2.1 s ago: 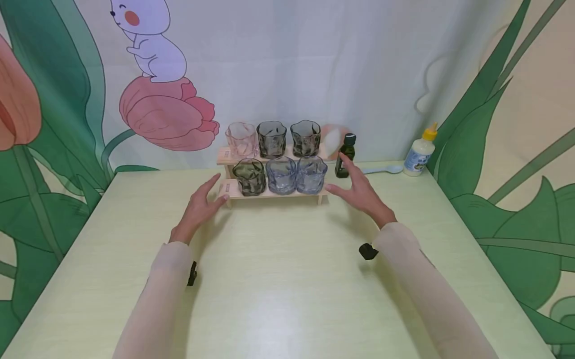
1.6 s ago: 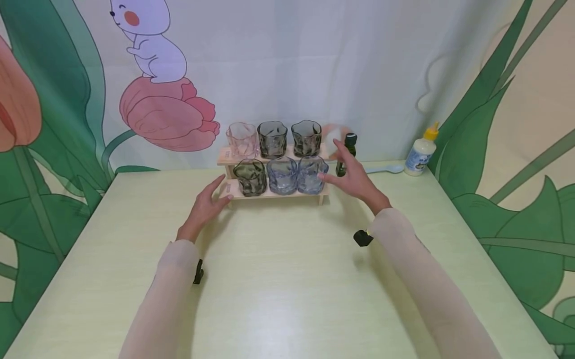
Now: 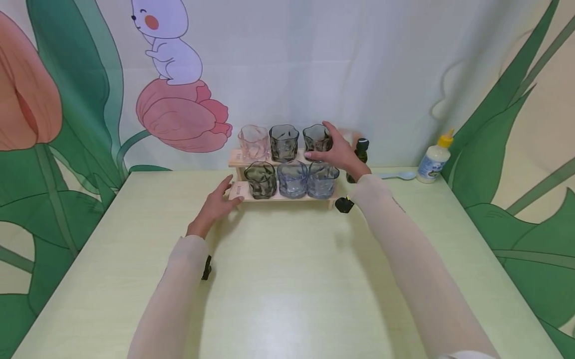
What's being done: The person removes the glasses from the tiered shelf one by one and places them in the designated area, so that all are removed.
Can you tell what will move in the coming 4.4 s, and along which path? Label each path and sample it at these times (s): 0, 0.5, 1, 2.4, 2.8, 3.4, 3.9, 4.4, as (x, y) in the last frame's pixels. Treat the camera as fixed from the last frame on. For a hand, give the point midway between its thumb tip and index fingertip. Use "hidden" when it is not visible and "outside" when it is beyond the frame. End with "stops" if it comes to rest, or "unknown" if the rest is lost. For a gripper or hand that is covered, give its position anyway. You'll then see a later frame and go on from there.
smoky gray glass: (317, 142) (317, 141) (317, 141) (333, 139) (348, 143) (366, 159) (368, 183) (367, 200)
right hand: (312, 140) (312, 140) (311, 139) (325, 136) (339, 138) (354, 153) (358, 175) (356, 191)

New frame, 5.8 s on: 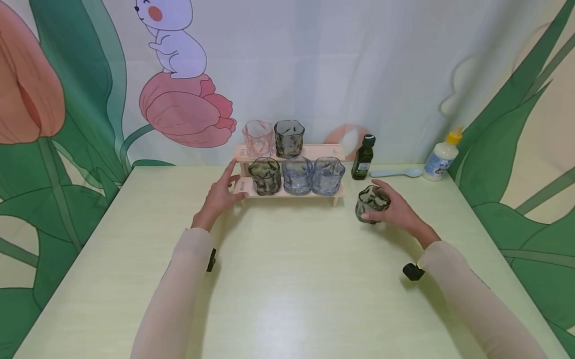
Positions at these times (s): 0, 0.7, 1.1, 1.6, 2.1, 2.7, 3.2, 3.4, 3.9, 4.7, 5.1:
smoky gray glass: (289, 139) (289, 139) (289, 139) (289, 139) (289, 138) (288, 138) (288, 138) (288, 138) (295, 134) (340, 133) (362, 141)
right hand: (361, 195) (349, 161) (324, 141) (298, 132) (284, 134) (281, 135) (281, 136) (281, 136) (288, 132) (330, 131) (352, 138)

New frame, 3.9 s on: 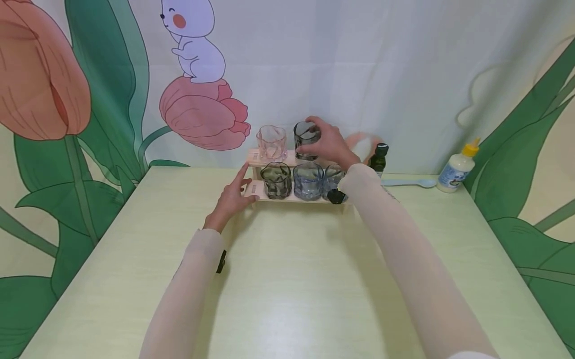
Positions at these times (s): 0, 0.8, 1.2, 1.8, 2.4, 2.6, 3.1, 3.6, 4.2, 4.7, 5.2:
smoky gray glass: (307, 140) (353, 139) (376, 148) (402, 169) (425, 187) (427, 193) (422, 208) (414, 215) stops
right hand: (300, 137) (343, 137) (364, 145) (391, 164) (413, 179) (415, 184) (409, 198) (401, 206) (401, 207) (407, 200) (388, 167)

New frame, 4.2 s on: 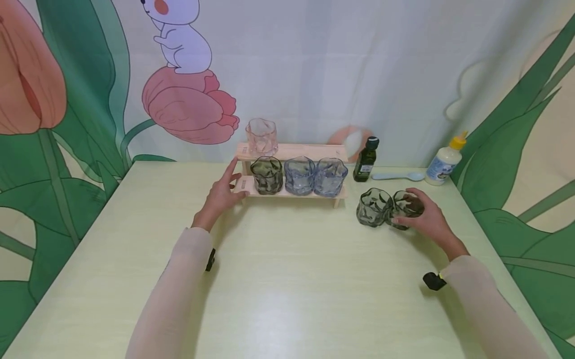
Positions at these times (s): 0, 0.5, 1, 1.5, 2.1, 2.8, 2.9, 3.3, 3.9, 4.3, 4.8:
clear pink glass: (261, 137) (261, 137) (261, 137) (261, 137) (261, 137) (260, 135) (260, 135) (260, 135) (260, 135) (262, 130) (283, 121)
right hand: (391, 201) (397, 194) (379, 161) (330, 143) (278, 139) (259, 132) (259, 132) (254, 133) (255, 135) (257, 130) (276, 119)

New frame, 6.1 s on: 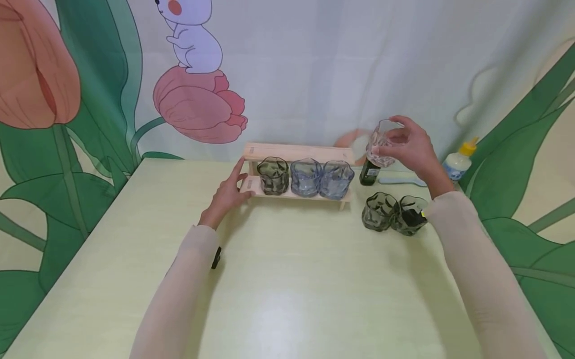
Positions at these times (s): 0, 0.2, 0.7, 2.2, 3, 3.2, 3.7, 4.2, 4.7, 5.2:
clear pink glass: (385, 144) (399, 150) (425, 167) (447, 210) (440, 218) stops
right hand: (374, 135) (388, 142) (413, 157) (432, 199) (426, 207) (427, 207) (432, 205) (435, 180) (391, 165) (358, 171)

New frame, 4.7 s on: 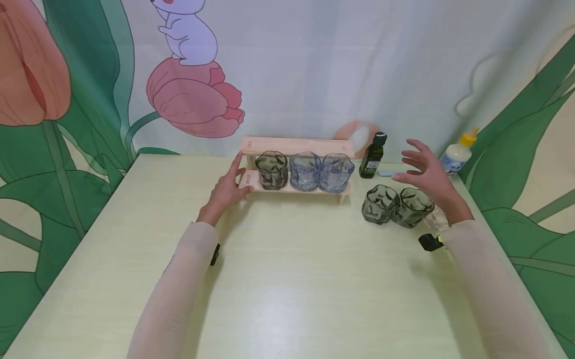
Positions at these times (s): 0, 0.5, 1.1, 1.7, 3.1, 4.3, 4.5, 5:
clear blue glass: (337, 173) (337, 173) (337, 173) (336, 173) (337, 175) (349, 170) (358, 171) (373, 187)
right hand: (391, 158) (358, 165) (338, 170) (332, 168) (330, 170) (343, 166) (352, 167) (365, 181)

